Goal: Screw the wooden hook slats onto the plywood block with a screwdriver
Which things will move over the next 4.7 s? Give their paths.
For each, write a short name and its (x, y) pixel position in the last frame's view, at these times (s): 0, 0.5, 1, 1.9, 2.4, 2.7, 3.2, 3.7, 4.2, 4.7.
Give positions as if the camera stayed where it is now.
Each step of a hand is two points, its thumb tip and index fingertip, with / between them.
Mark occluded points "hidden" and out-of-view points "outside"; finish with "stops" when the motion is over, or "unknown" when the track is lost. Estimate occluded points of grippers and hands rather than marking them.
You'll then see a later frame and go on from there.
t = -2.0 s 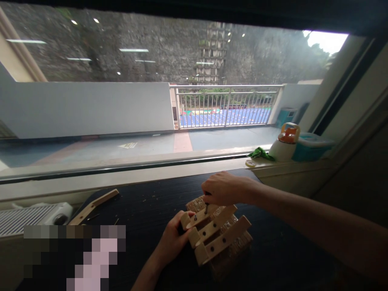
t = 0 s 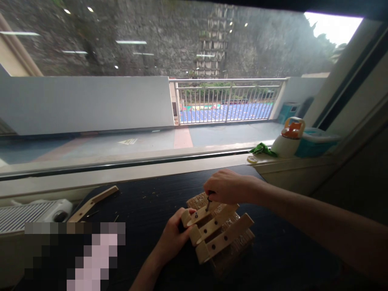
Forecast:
right hand: (211, 196)/(211, 199) (216, 197)/(209, 198) (210, 196)/(214, 197) (200, 197)/(207, 195) (209, 200)/(208, 202) (209, 199)/(211, 197) (206, 198)/(207, 200) (209, 199)/(205, 203) (208, 199)/(211, 196) (214, 196)/(212, 198)

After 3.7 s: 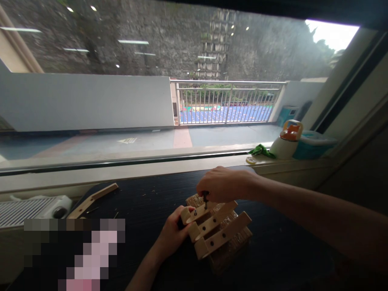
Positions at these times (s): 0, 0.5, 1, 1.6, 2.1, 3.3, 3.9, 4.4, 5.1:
right hand: (209, 196)/(206, 200) (208, 196)/(211, 194) stops

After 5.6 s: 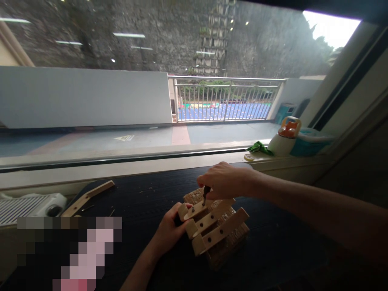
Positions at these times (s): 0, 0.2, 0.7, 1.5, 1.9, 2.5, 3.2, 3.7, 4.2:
black-handled screwdriver: (206, 193) (204, 195) (209, 189) (212, 183) (210, 184) (202, 186) (199, 199) stops
right hand: (208, 194)/(205, 190) (210, 192)/(209, 194) (207, 185)/(216, 188) (211, 182)/(216, 185) (208, 184)/(212, 186) (199, 184)/(207, 186) (202, 194)/(202, 199) (204, 194)/(206, 198) (208, 196)/(212, 197)

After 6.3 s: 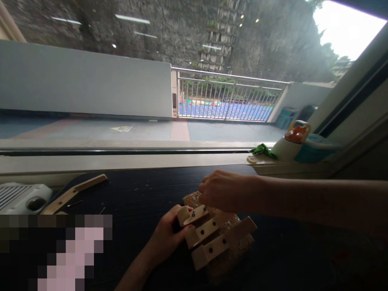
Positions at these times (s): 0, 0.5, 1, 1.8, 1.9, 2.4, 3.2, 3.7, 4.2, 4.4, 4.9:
right hand: (212, 201)/(214, 207) (211, 196)/(218, 198) (217, 198)/(218, 200) (216, 200)/(218, 203) (217, 200)/(217, 202) (214, 200)/(212, 206) (209, 201)/(211, 207) (209, 198)/(212, 197) (208, 201)/(208, 205) (211, 197)/(213, 198) (216, 202)/(214, 207)

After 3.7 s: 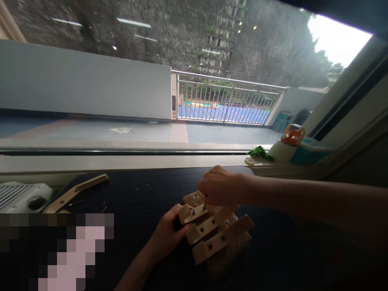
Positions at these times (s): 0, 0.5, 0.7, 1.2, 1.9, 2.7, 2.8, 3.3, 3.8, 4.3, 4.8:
black-handled screwdriver: (206, 198) (204, 202) (206, 198) (206, 204) (207, 197) (207, 199) (209, 197) (208, 198) (207, 184) (221, 179) (215, 185)
right hand: (208, 196)/(212, 196) (208, 199)/(207, 203) (210, 196)/(213, 197) (215, 200)/(214, 205) (211, 194)/(213, 192) (207, 192)/(214, 195) (208, 194)/(211, 192) (211, 195)/(213, 201) (201, 178)/(206, 183) (214, 175)/(220, 182) (208, 182)/(214, 188)

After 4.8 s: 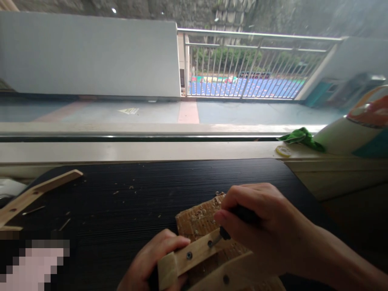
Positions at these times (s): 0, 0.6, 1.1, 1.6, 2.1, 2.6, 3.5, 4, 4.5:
black-handled screwdriver: (235, 221) (211, 259) (203, 272) (207, 270) (212, 269) (212, 257) (217, 252) (210, 279) (219, 254)
left hand: (182, 270)/(193, 246) (183, 279)/(190, 259) (184, 284)/(187, 273) (182, 282)/(188, 266) (184, 287)/(190, 264) (184, 281)/(190, 262) (185, 282)/(189, 262) (186, 287)/(190, 261) (185, 282)/(189, 258)
right hand: (220, 212)/(231, 225) (230, 254)/(239, 267) (224, 283)/(225, 281) unknown

